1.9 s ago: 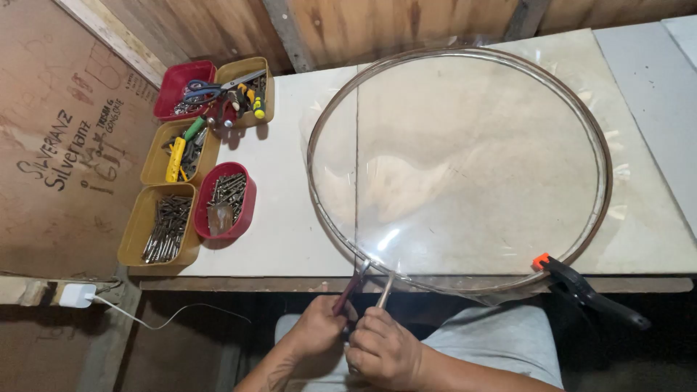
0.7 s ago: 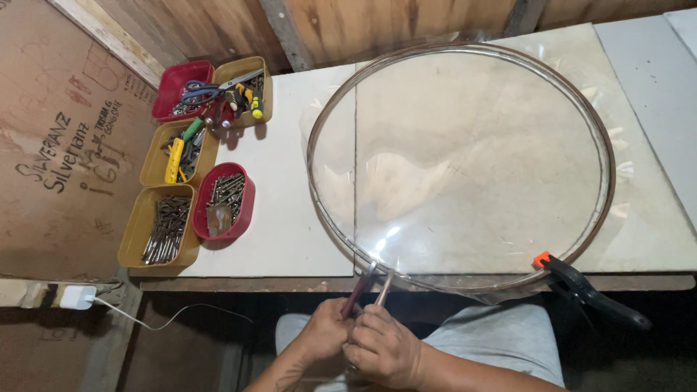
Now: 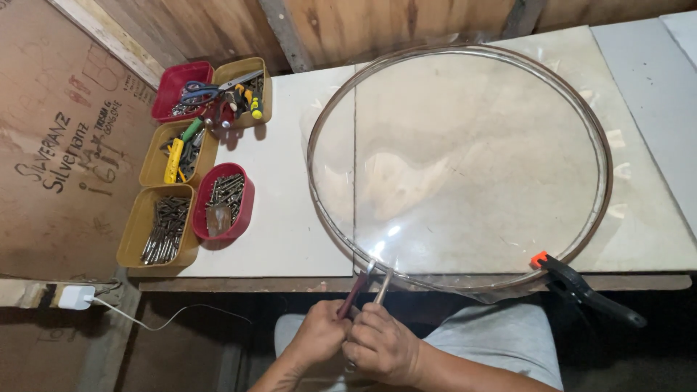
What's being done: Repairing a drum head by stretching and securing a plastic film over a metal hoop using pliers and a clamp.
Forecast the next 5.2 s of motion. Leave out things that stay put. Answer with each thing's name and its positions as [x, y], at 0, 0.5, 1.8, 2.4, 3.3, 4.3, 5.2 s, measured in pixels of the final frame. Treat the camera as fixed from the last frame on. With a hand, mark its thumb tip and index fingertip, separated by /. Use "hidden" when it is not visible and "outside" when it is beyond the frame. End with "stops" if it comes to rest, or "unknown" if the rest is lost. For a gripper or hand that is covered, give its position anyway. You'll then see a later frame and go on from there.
red-handled pliers: [357, 289] [353, 287] [343, 283] [338, 274] [333, 281] [339, 277] [332, 270]
silver locking pliers: [380, 297] [381, 298] [382, 301] [384, 301] [410, 321] stops
metal drum hoop with clear plastic film: [458, 169] [462, 169] [464, 171] [464, 173] [466, 182] stops
left hand: [343, 329]/[351, 329] [340, 322]/[340, 323] [334, 318]/[344, 314] [333, 305]/[325, 306] [328, 309]/[343, 302] [340, 297]/[358, 283] [335, 293]/[353, 281]
right hand: [348, 349]/[347, 347] [348, 349]/[346, 347] [350, 358]/[350, 351] [352, 357]/[353, 353] [385, 391]/[385, 387] [392, 384]/[389, 387] [389, 385]/[389, 386]

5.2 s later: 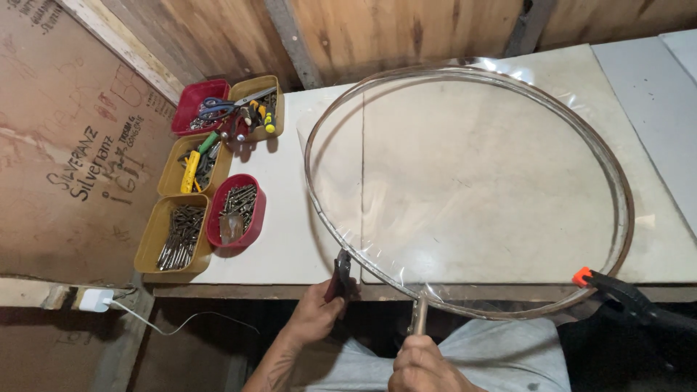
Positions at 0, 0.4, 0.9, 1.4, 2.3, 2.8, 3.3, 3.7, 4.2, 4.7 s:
red-handled pliers: [339, 278] [340, 281] [350, 292] [370, 305] [356, 301] [350, 300] [305, 242] stops
silver locking pliers: [419, 323] [418, 325] [405, 319] [406, 321] [390, 308] [386, 306] [386, 308] [380, 315] [380, 320] [304, 301]
metal drum hoop with clear plastic film: [468, 191] [465, 191] [463, 193] [457, 188] [465, 178] [467, 172] [467, 182] [462, 186] [457, 187] [464, 181]
left hand: [342, 300]/[359, 289] [334, 307]/[351, 300] [348, 312]/[363, 302] [368, 320]/[381, 311] [351, 334]/[353, 325] [351, 327]/[334, 338] [313, 267]/[308, 258] [367, 305]/[373, 318] [386, 327]/[385, 329] [309, 335]/[332, 301]
right hand: [394, 388]/[393, 391] [391, 388]/outside [355, 385]/[378, 386] [359, 379]/[389, 390] [362, 357]/[361, 357] [353, 349]/[359, 353] [356, 352]/[358, 353] [362, 356]/[348, 343] [416, 314]/[417, 309] [424, 283]/[428, 297]

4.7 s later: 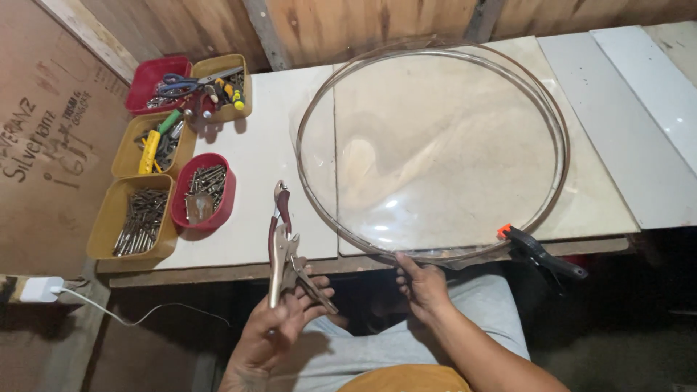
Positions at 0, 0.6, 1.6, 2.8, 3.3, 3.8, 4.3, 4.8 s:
silver locking pliers: [283, 270] [381, 292] [390, 288] [369, 264] [375, 252] [342, 281] [251, 232] [348, 275]
left hand: [291, 301]/[311, 271] [380, 331]/[394, 284] [390, 322]/[384, 319] [365, 301]/[358, 312] [349, 301]/[346, 295] [359, 300]/[361, 301] [273, 285]/[272, 239] [348, 319]/[355, 273]
right hand: [397, 254]/[402, 268] [401, 247]/[409, 269] [401, 246]/[410, 273] [377, 259]/[372, 261] [386, 249]/[381, 245] [356, 277]/[341, 268] [398, 257]/[400, 261] [400, 247]/[407, 264]

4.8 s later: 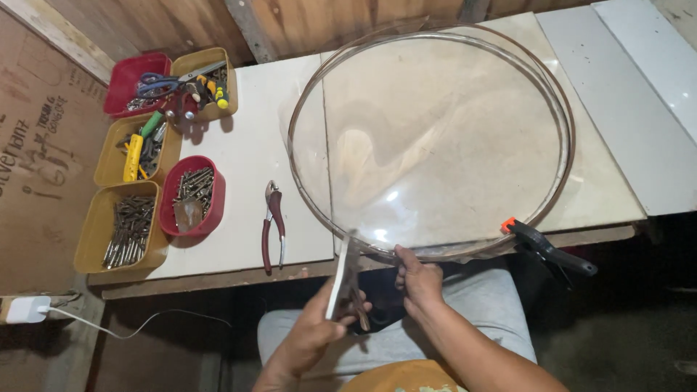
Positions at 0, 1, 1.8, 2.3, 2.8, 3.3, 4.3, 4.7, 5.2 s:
silver locking pliers: [343, 280] [384, 292] [390, 292] [383, 294] [373, 288] [373, 288] [368, 285] [367, 285] [365, 278]
left hand: [344, 328]/[351, 276] [378, 335]/[385, 276] [393, 326]/[392, 323] [380, 341]/[395, 297] [369, 331]/[384, 295] [369, 329]/[385, 298] [370, 319]/[370, 316] [372, 317]/[370, 312] [358, 302]/[350, 310]
right hand: [397, 245]/[405, 261] [402, 242]/[403, 260] [401, 243]/[407, 264] [400, 242]/[406, 267] [401, 243]/[408, 269] [400, 243]/[405, 264] [397, 277]/[396, 281] [379, 298]/[383, 290] [337, 337]/[313, 332]

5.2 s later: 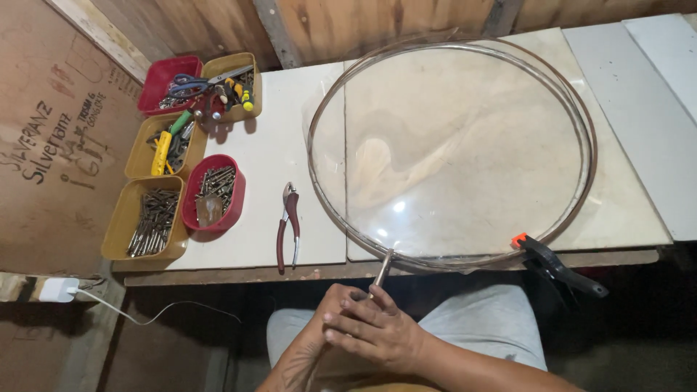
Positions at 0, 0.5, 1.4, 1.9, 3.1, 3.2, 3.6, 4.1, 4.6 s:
silver locking pliers: [379, 282] [370, 290] [365, 291] [363, 295] [383, 291] stops
left hand: [370, 305]/[362, 314] [375, 308]/[369, 312] [369, 321]/[378, 301] [367, 327]/[371, 305] [382, 325]/[379, 326] [381, 327]/[378, 327] [383, 324]/[379, 325] stops
right hand: [349, 338]/[326, 331] [396, 283]/[398, 270] [391, 253]/[395, 254] [394, 249]/[397, 251] [401, 247]/[397, 252] [400, 248]/[397, 250] [399, 248]/[397, 251] [399, 250]/[400, 250] [397, 240]/[399, 230]

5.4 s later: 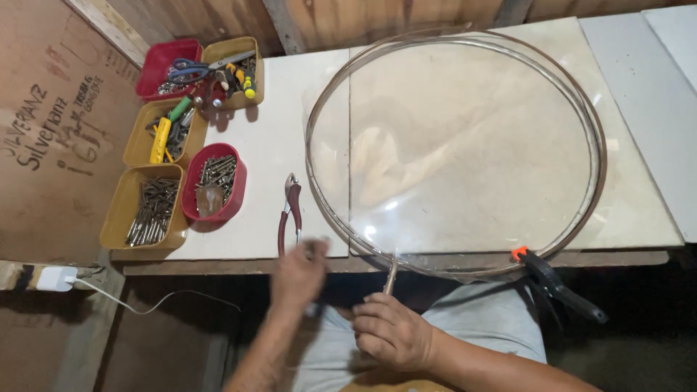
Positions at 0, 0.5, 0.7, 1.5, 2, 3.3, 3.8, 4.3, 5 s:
red-handled pliers: [291, 211] [294, 219] [308, 257] [355, 284] [353, 282] [355, 284] [349, 283] [357, 286] [359, 286]
silver locking pliers: [389, 285] [384, 285] [388, 277] [404, 292] [406, 293] [391, 289] stops
left hand: [325, 240]/[324, 250] [293, 240]/[291, 243] [322, 272]/[319, 282] [350, 317]/[375, 288] [348, 305]/[366, 287] [361, 296]/[372, 277] [343, 303]/[357, 300] [360, 300]/[369, 299] [352, 305]/[359, 302]
right hand: [361, 341]/[361, 339] [355, 343]/[358, 335] [354, 341]/[357, 334] [356, 361]/[389, 362] [363, 364]/[381, 361] [341, 349]/[366, 358] [336, 348]/[361, 355] [339, 349]/[354, 355] [339, 343]/[360, 356]

